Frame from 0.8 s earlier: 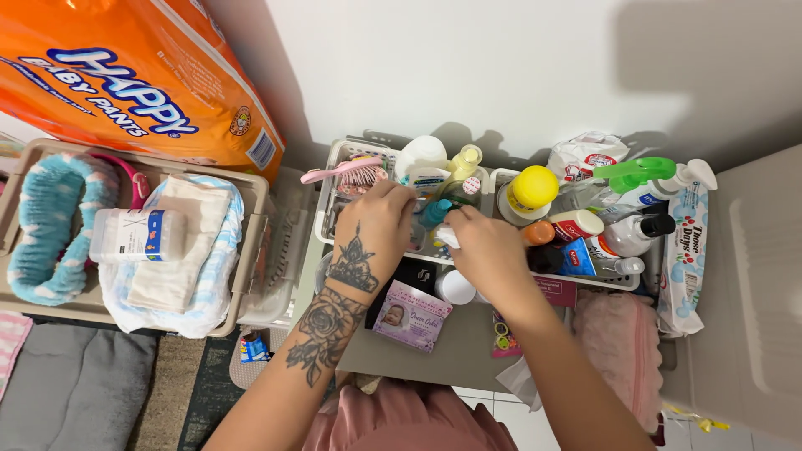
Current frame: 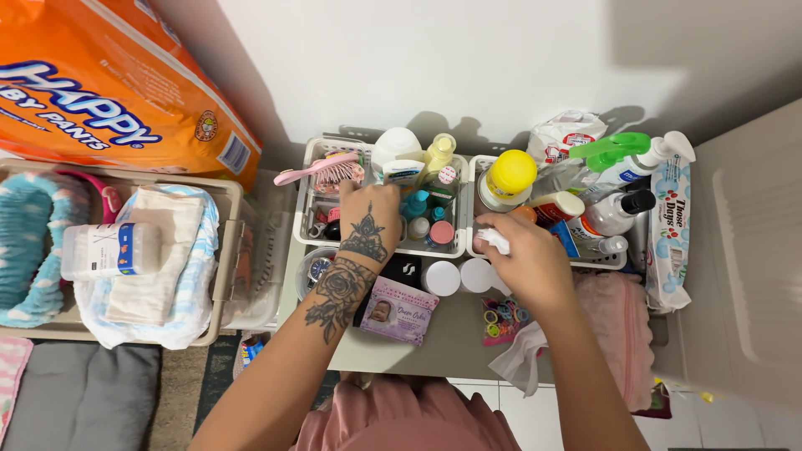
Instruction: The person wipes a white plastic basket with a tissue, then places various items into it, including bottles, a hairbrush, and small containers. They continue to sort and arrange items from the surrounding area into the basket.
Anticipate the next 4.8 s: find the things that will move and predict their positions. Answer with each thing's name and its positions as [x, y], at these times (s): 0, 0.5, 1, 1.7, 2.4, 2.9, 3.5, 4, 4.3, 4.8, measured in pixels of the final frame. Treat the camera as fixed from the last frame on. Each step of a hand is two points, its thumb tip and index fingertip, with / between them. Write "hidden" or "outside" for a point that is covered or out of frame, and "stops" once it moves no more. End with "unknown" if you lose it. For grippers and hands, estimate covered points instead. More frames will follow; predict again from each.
crumpled white tissue: [493, 239] [504, 241] [414, 304] [437, 286] [405, 121] [436, 137] [440, 140] [450, 150] [411, 130] [393, 137]
lilac card with baby photo: [399, 311] [399, 311] [392, 312] [403, 266] [371, 119] [396, 129] [399, 130] [413, 138] [396, 141] hidden
left hand: [386, 206]/[391, 212] [366, 201]/[362, 190] [389, 221]/[385, 205] [387, 280]/[379, 287] [330, 172]/[330, 161] [367, 180]/[366, 161] [380, 180]/[375, 160] [379, 180]/[376, 159] [379, 181]/[372, 159] [378, 176]/[367, 159]
right hand: [485, 240]/[481, 218] [494, 240]/[491, 223] [428, 306]/[406, 279] [420, 289]/[415, 252] [387, 102]/[379, 93] [409, 133]/[408, 120] [413, 133]/[410, 124] [425, 148]/[423, 136] [413, 149]/[412, 141] [401, 153]/[393, 146]

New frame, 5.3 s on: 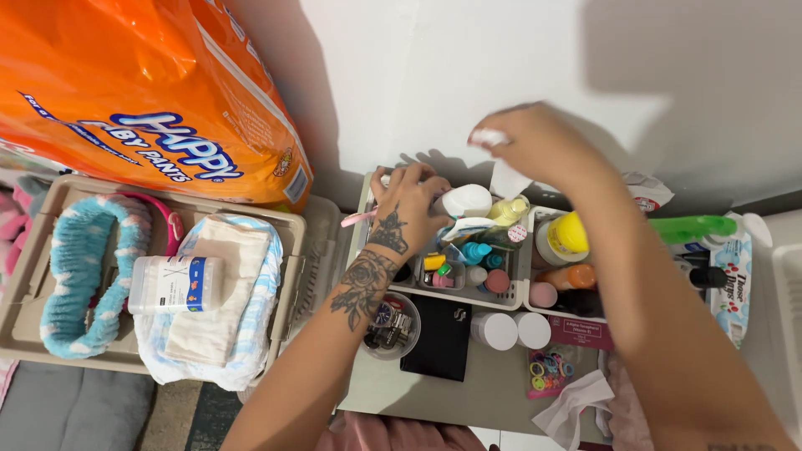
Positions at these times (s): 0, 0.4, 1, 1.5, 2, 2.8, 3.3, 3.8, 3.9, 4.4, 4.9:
crumpled white tissue: [504, 165] [544, 356] [469, 412] [443, 415] [406, 373] [427, 389] [376, 340] [367, 315] [393, 286] [510, 365] [471, 395]
clear cotton swab box with blue label: [175, 284] [175, 284] [175, 284] [175, 284] [175, 284] [175, 284] [223, 295] [275, 307] [354, 352] [461, 382] hidden
left hand: [446, 222]/[444, 191] [383, 297]/[380, 274] [411, 322]/[403, 320] [398, 299]/[372, 299] [397, 297]/[395, 316] [399, 213]/[394, 226] [213, 275]/[219, 234] [296, 349]/[280, 261] [374, 391]/[370, 300] [464, 419]/[468, 337] [463, 411]/[471, 357]
right hand: [489, 151]/[475, 141] [556, 306]/[538, 311] [445, 375]/[448, 363] [414, 357]/[405, 327] [401, 351]/[400, 343] [407, 363]/[394, 346] [349, 317]/[344, 309] [390, 272]/[374, 257] [408, 300]/[381, 272] [548, 352]/[525, 341] [467, 420]/[451, 413]

